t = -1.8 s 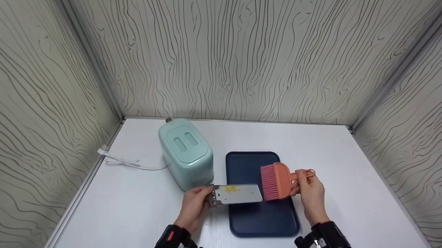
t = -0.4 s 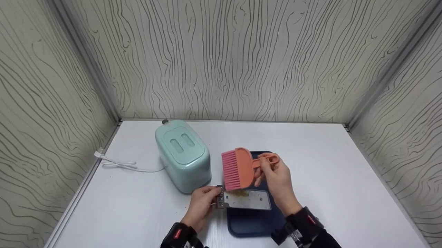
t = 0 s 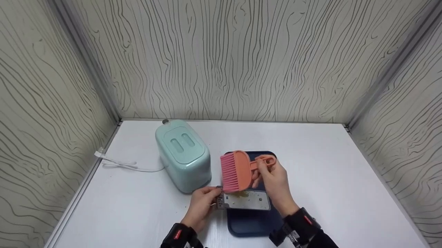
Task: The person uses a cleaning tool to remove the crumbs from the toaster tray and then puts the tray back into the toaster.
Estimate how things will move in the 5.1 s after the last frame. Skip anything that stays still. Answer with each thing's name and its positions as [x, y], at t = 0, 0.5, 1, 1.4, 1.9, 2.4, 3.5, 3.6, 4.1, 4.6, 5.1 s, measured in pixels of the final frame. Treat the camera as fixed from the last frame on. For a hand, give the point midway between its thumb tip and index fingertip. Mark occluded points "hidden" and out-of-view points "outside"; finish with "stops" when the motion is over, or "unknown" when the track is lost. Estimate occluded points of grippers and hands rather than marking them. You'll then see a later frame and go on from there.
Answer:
orange hand brush with pink bristles: [242, 170] [246, 172] [250, 174] [255, 175] [264, 176] [271, 176] [279, 176] [280, 176] [284, 175] [283, 168] [268, 163]
right hand: [262, 165] [263, 167] [267, 169] [274, 170] [281, 172] [287, 172] [295, 173] [296, 173] [301, 172] [302, 167] [290, 161]

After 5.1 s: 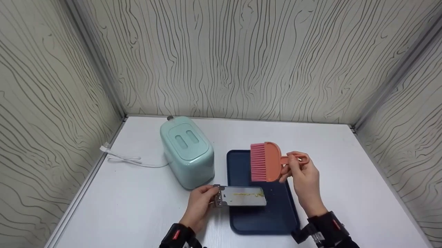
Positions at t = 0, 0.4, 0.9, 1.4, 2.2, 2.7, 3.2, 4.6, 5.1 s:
orange hand brush with pink bristles: [272, 162] [255, 164] [245, 168] [242, 173] [252, 176] [258, 177] [266, 177] [280, 178] [283, 179]
right hand: [294, 161] [279, 161] [267, 165] [264, 169] [272, 172] [279, 173] [287, 174] [300, 175] [302, 176]

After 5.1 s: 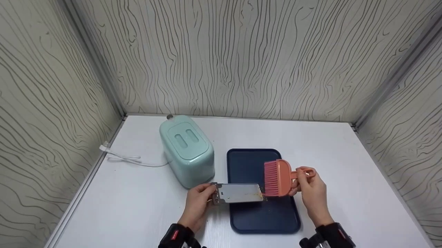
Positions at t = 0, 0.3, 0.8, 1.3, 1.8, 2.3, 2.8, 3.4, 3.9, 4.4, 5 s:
metal toaster crumb tray: [238, 193] [238, 193] [239, 194] [240, 194] [242, 195] [250, 200] [220, 193] [225, 193] [232, 192] [237, 191] [237, 190]
orange hand brush with pink bristles: [284, 178] [286, 175] [285, 169] [278, 163] [257, 168] [246, 178] [248, 182] [255, 183] [264, 183] [276, 183] [283, 183]
right hand: [303, 175] [304, 173] [305, 169] [300, 164] [280, 167] [268, 173] [268, 176] [275, 177] [284, 177] [296, 177] [303, 179]

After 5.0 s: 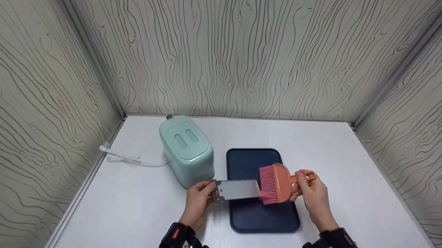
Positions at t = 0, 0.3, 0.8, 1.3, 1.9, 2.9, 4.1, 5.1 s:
orange hand brush with pink bristles: [282, 183] [283, 182] [287, 178] [283, 172] [274, 176] [277, 187] [288, 182] [266, 163]
right hand: [302, 178] [303, 178] [308, 175] [306, 173] [295, 175] [301, 182] [310, 180] [289, 163]

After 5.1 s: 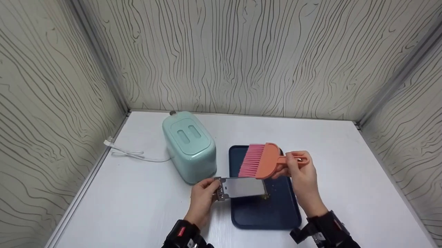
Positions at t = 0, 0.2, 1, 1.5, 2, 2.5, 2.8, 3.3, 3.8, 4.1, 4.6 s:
orange hand brush with pink bristles: [269, 161] [256, 162] [246, 170] [254, 170] [266, 171] [277, 171] [278, 172] [283, 172] [285, 169] [279, 165] [256, 168]
right hand: [292, 160] [279, 161] [264, 165] [271, 168] [282, 170] [293, 172] [293, 174] [298, 175] [302, 173] [300, 170] [280, 170]

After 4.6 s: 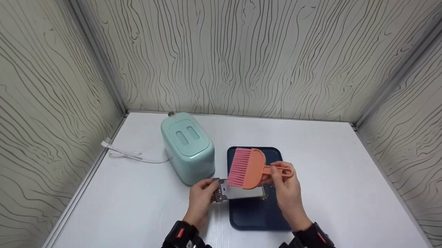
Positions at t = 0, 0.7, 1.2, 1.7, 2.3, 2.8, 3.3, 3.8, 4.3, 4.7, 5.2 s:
metal toaster crumb tray: [240, 191] [249, 197] [233, 190] [236, 190] [236, 189] [236, 189] [235, 189] [235, 190] [215, 192] [216, 194] [229, 189]
orange hand brush with pink bristles: [255, 169] [247, 177] [263, 176] [275, 176] [278, 176] [282, 174] [283, 169] [263, 171] [243, 182] [245, 187] [260, 188]
right hand: [278, 171] [267, 177] [281, 175] [290, 177] [292, 179] [296, 179] [299, 175] [285, 172] [264, 178] [264, 182] [279, 183]

